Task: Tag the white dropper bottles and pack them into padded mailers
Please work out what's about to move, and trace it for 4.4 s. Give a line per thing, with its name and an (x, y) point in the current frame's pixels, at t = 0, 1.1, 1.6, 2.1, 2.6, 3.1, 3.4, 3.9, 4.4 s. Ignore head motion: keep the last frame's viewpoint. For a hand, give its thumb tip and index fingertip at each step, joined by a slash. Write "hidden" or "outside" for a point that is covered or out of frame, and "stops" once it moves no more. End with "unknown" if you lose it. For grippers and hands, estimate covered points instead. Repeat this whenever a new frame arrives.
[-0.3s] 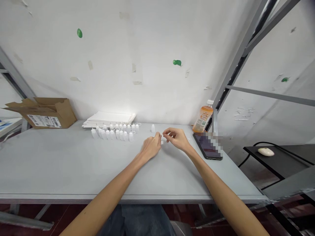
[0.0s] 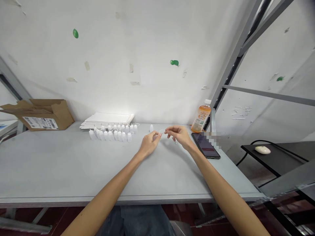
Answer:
left hand: (161, 134)/(161, 138) (162, 135)/(163, 138) (162, 135)/(162, 139) (161, 136)/(160, 140) (162, 135)/(161, 138) (162, 136)/(162, 139) (163, 135)/(163, 139) (163, 137)/(163, 137) (162, 140)/(159, 140)

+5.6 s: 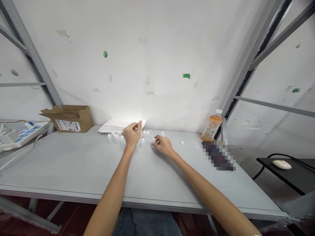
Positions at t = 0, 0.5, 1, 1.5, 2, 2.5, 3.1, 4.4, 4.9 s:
white dropper bottle: (162, 134) (162, 134) (162, 134) (169, 141) (168, 145) (169, 147) (169, 148) (170, 146) (169, 145)
small white bottle cap: (183, 143) (183, 143) (183, 143) (183, 143) (183, 143) (182, 142) (184, 140) (175, 143) (175, 148)
left hand: (141, 122)/(142, 128) (140, 122)/(142, 128) (147, 124)/(147, 132) (169, 143)/(169, 140) (170, 147)/(169, 143) (170, 148)/(169, 149) (170, 149)/(170, 149) (172, 146)/(173, 146) (170, 145)/(171, 143)
right hand: (154, 144)/(153, 140) (146, 144)/(149, 141) (164, 132)/(165, 128) (171, 138)/(170, 139) (183, 136)/(180, 137) (184, 142)/(182, 140) (187, 139)/(185, 139) (175, 142)/(174, 141) (177, 150)/(175, 147)

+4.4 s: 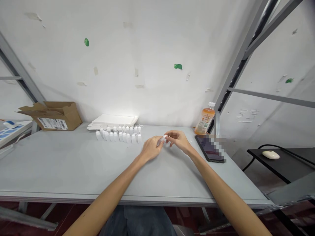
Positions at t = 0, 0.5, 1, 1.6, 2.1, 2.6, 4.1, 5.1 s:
small white bottle cap: (165, 137) (167, 142) (168, 144) (168, 144) (168, 144) hidden hidden hidden
thin white tag loop: hidden hidden (176, 140) (169, 136) (166, 138) (165, 138) hidden hidden
right hand: (166, 136)/(165, 135) (169, 144)/(167, 142) (177, 140)/(177, 141) (169, 138)/(170, 138) (166, 138)/(166, 140) (165, 141)/(164, 140) (165, 139)/(164, 139) (163, 137)/(163, 139)

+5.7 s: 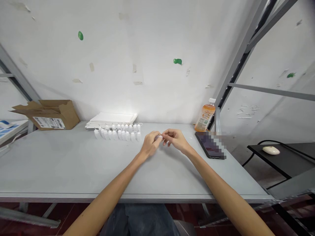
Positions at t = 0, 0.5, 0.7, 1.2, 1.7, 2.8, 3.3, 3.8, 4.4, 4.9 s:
left hand: (161, 137)/(161, 142) (158, 140)/(157, 141) (158, 141)/(157, 142) (158, 142)/(158, 144) (160, 141)/(161, 145) (162, 132)/(161, 137) (164, 132)/(164, 134) (165, 134)/(163, 131) (166, 137)/(165, 136) (164, 139)/(164, 136)
right hand: (162, 135)/(162, 138) (161, 139)/(161, 141) (160, 140)/(161, 142) (159, 142)/(160, 142) (160, 141)/(161, 141) (163, 134)/(163, 134) (164, 134)/(163, 133) (167, 133)/(164, 133) (165, 136)/(165, 136) (165, 136)/(166, 135)

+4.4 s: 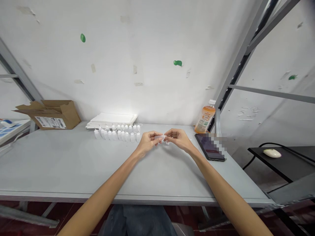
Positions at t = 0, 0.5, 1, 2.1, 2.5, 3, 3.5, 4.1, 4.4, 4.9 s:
white dropper bottle: (161, 138) (161, 139) (161, 136) (169, 143) (163, 139) (161, 138) (160, 140) (162, 138) stops
thin white tag loop: hidden hidden (167, 133) (175, 142) (173, 139) hidden hidden hidden hidden hidden
left hand: (165, 138)/(164, 137) (163, 140)/(164, 137) (164, 135)/(164, 133) (171, 145)/(172, 141) (167, 140)/(166, 136) (165, 138)/(165, 139) (164, 140)/(165, 141) (163, 139)/(167, 135) (163, 135)/(164, 132) (161, 138)/(165, 135)
right hand: (165, 137)/(164, 137) (165, 137)/(166, 136) (165, 135)/(166, 131) (167, 132)/(167, 134) (170, 131)/(168, 137) (165, 138)/(164, 137) (165, 139)/(163, 138) (167, 136)/(166, 135) (165, 134)/(165, 133) (164, 134)/(163, 136)

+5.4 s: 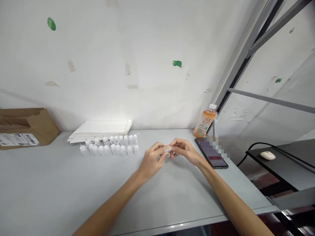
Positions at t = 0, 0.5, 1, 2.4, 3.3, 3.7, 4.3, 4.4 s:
white dropper bottle: (166, 149) (163, 154) (162, 153) (159, 147) (164, 152) (165, 154) stops
thin white tag loop: hidden hidden hidden (162, 139) (158, 143) (157, 148) (160, 153) (159, 153)
left hand: (167, 152)/(172, 147) (164, 156)/(168, 151) (164, 153)/(167, 151) (163, 148)/(159, 147) (168, 154)/(162, 149) (169, 156)/(163, 152) (169, 158)/(165, 154) (170, 158)/(166, 154)
right hand: (173, 148)/(171, 149) (168, 153)/(167, 152) (167, 154)/(165, 151) (173, 143)/(173, 144) (169, 149)/(168, 150) (168, 151)/(166, 150) (170, 154)/(169, 154) (169, 154)/(171, 156)

